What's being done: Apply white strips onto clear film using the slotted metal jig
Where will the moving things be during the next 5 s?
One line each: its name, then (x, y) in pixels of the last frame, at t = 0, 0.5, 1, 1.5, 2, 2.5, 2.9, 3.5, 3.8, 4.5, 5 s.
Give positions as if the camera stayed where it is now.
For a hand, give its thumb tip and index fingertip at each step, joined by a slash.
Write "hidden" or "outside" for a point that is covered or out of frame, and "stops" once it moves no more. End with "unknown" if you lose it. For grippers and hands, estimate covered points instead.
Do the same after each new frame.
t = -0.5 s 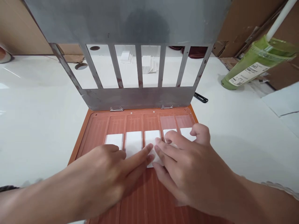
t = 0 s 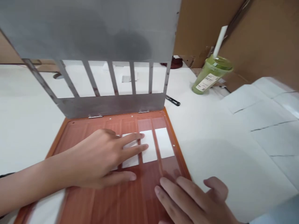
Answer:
clear film piece: (152, 179) (150, 159) (149, 146) (149, 147) (149, 144) stops
clear film piece: (171, 169) (171, 169) (171, 169) (171, 169) (171, 169) (171, 169) (171, 169) (171, 169) (176, 178) (167, 142) (166, 142)
left hand: (133, 171)/(148, 148) (135, 175)/(150, 150) (123, 206)/(151, 164) (130, 203)/(149, 159) (136, 167)/(147, 153) (135, 167)/(145, 154) (133, 167)/(146, 154) (147, 168)/(156, 150) (160, 166)/(167, 142) (158, 174)/(171, 149) (155, 179)/(171, 157)
right hand: (168, 212)/(159, 190) (152, 157)/(153, 157) (149, 142)/(152, 148) (146, 143)/(152, 149) (152, 133)/(149, 132) (166, 136)/(164, 149) (169, 138)/(165, 152) (179, 171)/(174, 173) (201, 203)/(186, 186) (168, 140)/(172, 143) (169, 139)/(171, 142)

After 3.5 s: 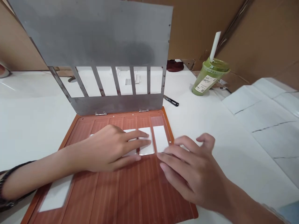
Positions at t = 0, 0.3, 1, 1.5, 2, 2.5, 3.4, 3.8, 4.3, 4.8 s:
clear film piece: (166, 172) (169, 170) (163, 138) (163, 137) (162, 138) (163, 137) stops
left hand: (141, 157)/(151, 144) (153, 158)/(162, 137) (150, 164)/(165, 144) (148, 169)/(164, 151) unknown
right hand: (166, 160)/(164, 163) (186, 189)/(175, 177) (162, 136)/(166, 139) (164, 135)/(165, 137) (163, 135)/(164, 137) (163, 134)/(164, 137) (170, 127)/(168, 134) (174, 130)/(174, 142) (175, 130)/(177, 144) (168, 135)/(175, 145)

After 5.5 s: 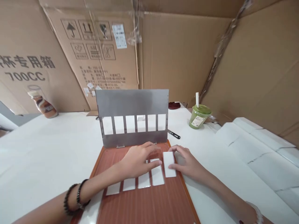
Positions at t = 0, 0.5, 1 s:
white strip on clear film backing: (169, 164) (156, 154) (159, 160)
left hand: (161, 163)/(161, 152) (160, 160)/(153, 163) (164, 167)/(156, 169)
right hand: (168, 165)/(169, 157) (159, 151)/(159, 154) (158, 164)/(158, 162)

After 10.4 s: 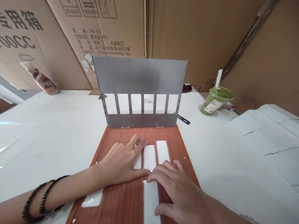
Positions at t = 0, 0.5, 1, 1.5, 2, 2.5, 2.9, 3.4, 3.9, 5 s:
white strip on clear film backing: (151, 202) (146, 198) (146, 202) (177, 151) (175, 146) stops
white strip on clear film backing: (149, 157) (150, 153) (146, 143) (145, 142) (156, 171) (149, 175) (152, 161) (142, 146) (140, 145) (141, 147)
black thread snips: (184, 119) (184, 119) (184, 119) (184, 119) (184, 119) (184, 120) (185, 119) (166, 157) (162, 162) (161, 164)
left hand: (148, 170)/(145, 147) (148, 157)/(142, 140) (146, 146)/(132, 136) (145, 144)/(128, 136) (155, 173)/(142, 156) (152, 163)/(155, 155) (148, 157)/(148, 150) (147, 146)/(139, 150) (146, 144)/(137, 150) (147, 148)/(129, 150)
right hand: (151, 215)/(149, 187) (155, 212)/(144, 186) (155, 217)/(140, 181) (179, 147)/(173, 132) (153, 170)/(152, 173) (185, 123)/(183, 124) (187, 121)/(187, 121) (174, 153)/(175, 157) (169, 158)/(172, 162) (169, 158)/(172, 162)

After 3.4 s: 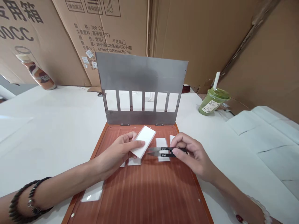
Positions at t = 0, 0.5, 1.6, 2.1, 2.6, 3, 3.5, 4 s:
white strip on clear film backing: (143, 141) (141, 140) (142, 142) (143, 141) (144, 144) (147, 148) (143, 143) (137, 150)
black thread snips: (166, 152) (162, 157) (161, 158) (162, 158) (160, 160) (159, 163) (169, 158) hidden
left hand: (148, 141)/(139, 145) (147, 139)/(138, 145) (148, 143)/(130, 144) (148, 142)/(131, 141) (148, 145)/(131, 143) (149, 149)/(133, 146) (147, 146)/(128, 138) (142, 149)/(133, 140)
right hand: (174, 148)/(175, 152) (169, 153)/(172, 157) (169, 152)/(172, 157) (170, 153)/(173, 157) (169, 156)/(172, 160) (167, 158)/(169, 162) (177, 153)/(179, 157) unknown

